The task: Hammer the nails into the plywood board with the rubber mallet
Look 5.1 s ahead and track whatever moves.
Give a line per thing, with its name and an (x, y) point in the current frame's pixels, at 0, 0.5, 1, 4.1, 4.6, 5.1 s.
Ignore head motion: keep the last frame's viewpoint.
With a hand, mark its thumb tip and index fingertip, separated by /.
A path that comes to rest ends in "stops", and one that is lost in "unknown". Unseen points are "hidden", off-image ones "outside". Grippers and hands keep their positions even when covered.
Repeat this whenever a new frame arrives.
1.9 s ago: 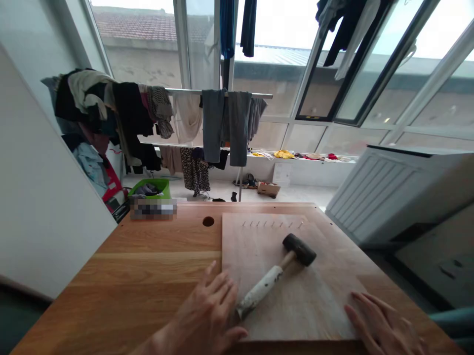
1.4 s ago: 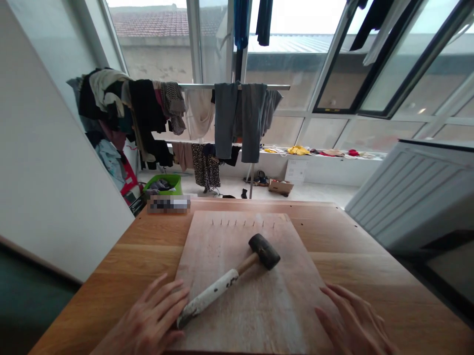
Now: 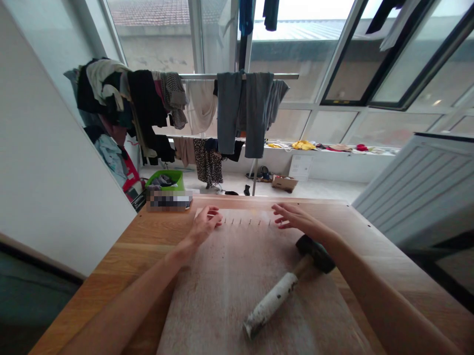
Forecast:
rubber mallet: (292, 278) (292, 278) (292, 278) (292, 278) (311, 291) (286, 298)
plywood board: (254, 266) (254, 266) (254, 266) (265, 272) stops
steel nail: (279, 224) hidden hidden (271, 260) stops
steel nail: (269, 224) (269, 223) hidden (257, 263) stops
steel nail: (258, 223) (258, 223) (257, 220) (250, 240) stops
steel nail: (233, 222) (233, 222) (234, 221) (239, 240) stops
steel nail: (225, 221) (226, 221) hidden (246, 255) stops
steel nail: (218, 220) hidden hidden (244, 247) stops
left hand: (224, 214)/(219, 211) (227, 219)/(229, 216) (237, 220)/(239, 223) (200, 341)/(209, 307) (274, 351)/(271, 316) (267, 329)/(263, 307)
right hand: (272, 205)/(271, 211) (272, 217)/(267, 218) (261, 220)/(254, 221) (358, 321)/(345, 281) (318, 279)/(299, 278) (289, 283)/(279, 286)

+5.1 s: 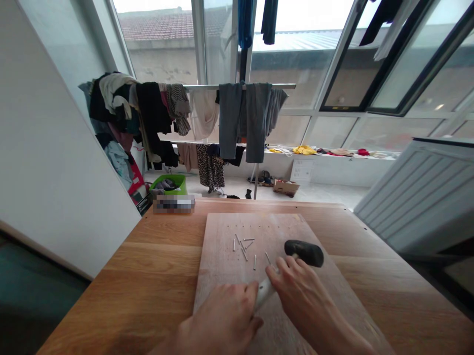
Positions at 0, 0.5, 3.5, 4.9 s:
rubber mallet: (271, 282) (262, 261) (240, 241) (242, 238)
steel nail: (267, 258) hidden (275, 227) (289, 230)
left hand: (262, 321)/(259, 303) (248, 282)/(247, 278) (229, 262)/(228, 254) (234, 255)/(234, 254)
right hand: (284, 281)/(275, 283) (276, 263)/(271, 268) (280, 230)/(276, 228) (291, 227)/(289, 218)

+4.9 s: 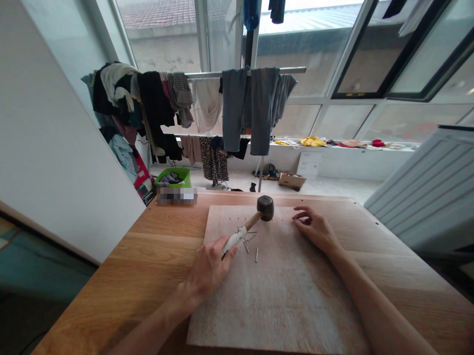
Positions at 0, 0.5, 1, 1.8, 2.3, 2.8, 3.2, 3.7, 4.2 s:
rubber mallet: (244, 231) (273, 227) (274, 232) (272, 271) (265, 258) (227, 225) (216, 224) (218, 227) (233, 224)
steel nail: (257, 254) (257, 254) (257, 254) (257, 254) (257, 254) (257, 254) (257, 234) (284, 219) (284, 221)
left hand: (235, 247)/(235, 246) (265, 242)/(261, 239) (264, 249)/(263, 240) (242, 283)/(255, 267) (242, 280)/(248, 261) (217, 246)/(219, 238) (207, 240)/(209, 237) (209, 243)/(210, 235) (224, 241)/(227, 234)
right hand: (295, 220)/(293, 211) (296, 220)/(295, 212) (296, 221)/(296, 215) (304, 219)/(302, 206) (294, 222)/(295, 211) (275, 244)/(265, 242) (265, 235)/(258, 236) (286, 220)/(283, 215) (285, 220)/(282, 206)

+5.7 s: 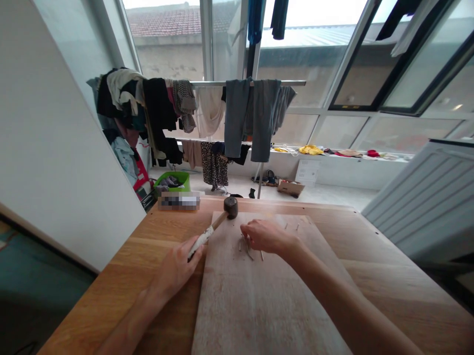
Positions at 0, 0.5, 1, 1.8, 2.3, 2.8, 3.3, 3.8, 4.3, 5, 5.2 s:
rubber mallet: (211, 230) (212, 232) (213, 231) (248, 233) (256, 236) (211, 231) (210, 232) (211, 232) (218, 230) (243, 234) (228, 229)
steel nail: (265, 232) (277, 223) (277, 226) (277, 227) (276, 230) hidden hidden hidden hidden hidden hidden
steel nail: (261, 255) (261, 255) (261, 255) (261, 255) (261, 255) (261, 255) (266, 221) (262, 225) (265, 227) stops
left hand: (202, 246)/(205, 241) (203, 249)/(204, 246) (203, 249)/(203, 246) (235, 251)/(236, 247) (243, 252)/(243, 245) (200, 247)/(202, 241) (201, 247)/(202, 243) (200, 247)/(203, 242) (208, 247)/(210, 242) (232, 249)/(232, 243) (216, 247)/(218, 239)
right hand: (255, 239)/(247, 240) (280, 220)/(278, 220) (281, 226)/(277, 226) (279, 225)/(277, 211) (280, 227)/(278, 210) (272, 250)/(264, 243) (275, 224)/(269, 221) (271, 225)/(261, 222) (272, 225)/(269, 207) (290, 222)/(286, 208) (281, 222)/(277, 217)

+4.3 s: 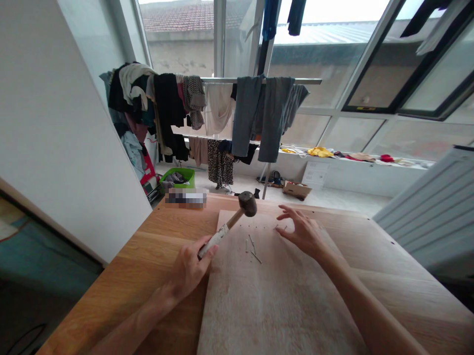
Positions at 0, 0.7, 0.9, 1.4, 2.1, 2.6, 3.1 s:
rubber mallet: (225, 229) (251, 235) (235, 229) (218, 229) (219, 229) (221, 229) (242, 240)
steel nail: (247, 246) (247, 246) (247, 246) (257, 236) (270, 223) (266, 227) (266, 231)
left hand: (216, 245)/(217, 240) (240, 249)/(239, 243) (224, 246)/(225, 238) (209, 244)/(209, 239) (209, 245)/(209, 241) (211, 245)/(213, 239) (228, 258)/(230, 248)
right hand: (281, 227)/(278, 208) (300, 225)/(297, 210) (291, 224)/(287, 219) (249, 261)/(253, 265) (270, 221)/(267, 220) (269, 226)/(266, 217) (270, 228)/(268, 211)

